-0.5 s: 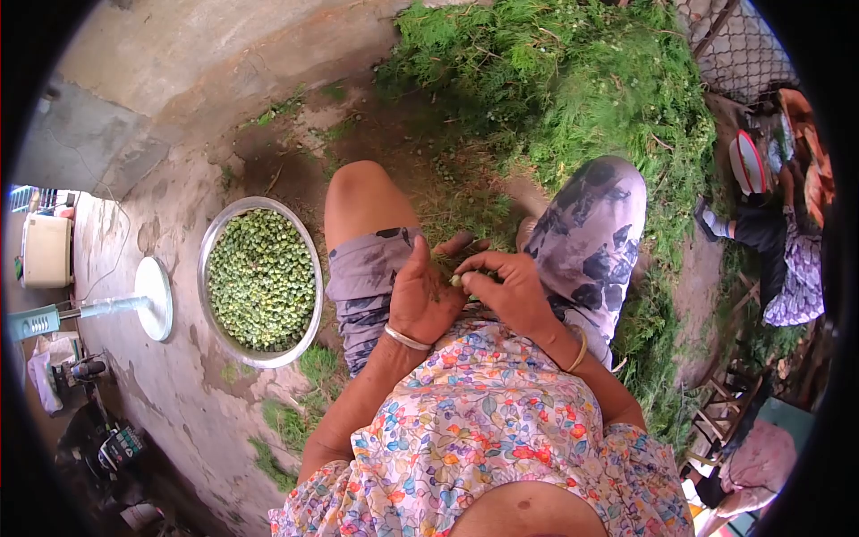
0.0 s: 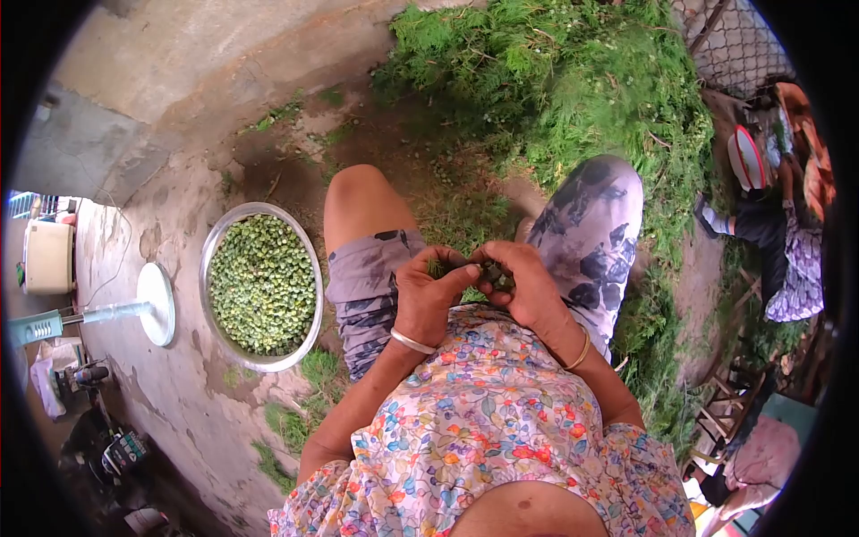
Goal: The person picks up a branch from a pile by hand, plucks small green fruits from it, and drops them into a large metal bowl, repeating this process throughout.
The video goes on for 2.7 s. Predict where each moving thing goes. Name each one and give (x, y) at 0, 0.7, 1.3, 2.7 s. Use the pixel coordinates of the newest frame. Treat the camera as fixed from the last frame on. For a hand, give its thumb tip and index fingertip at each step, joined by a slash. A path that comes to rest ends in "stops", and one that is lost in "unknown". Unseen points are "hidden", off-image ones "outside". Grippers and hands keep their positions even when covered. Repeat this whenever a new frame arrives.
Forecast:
handful of small green fruits: (494, 275) (512, 233) (350, 274) hidden
left hand: (468, 269)/(465, 263) (460, 262)/(448, 230) (327, 259)/(339, 251) (437, 147)/(430, 144)
right hand: (487, 248)/(479, 258) (531, 208)/(501, 208) (321, 304)/(315, 268) (571, 97)/(571, 95)

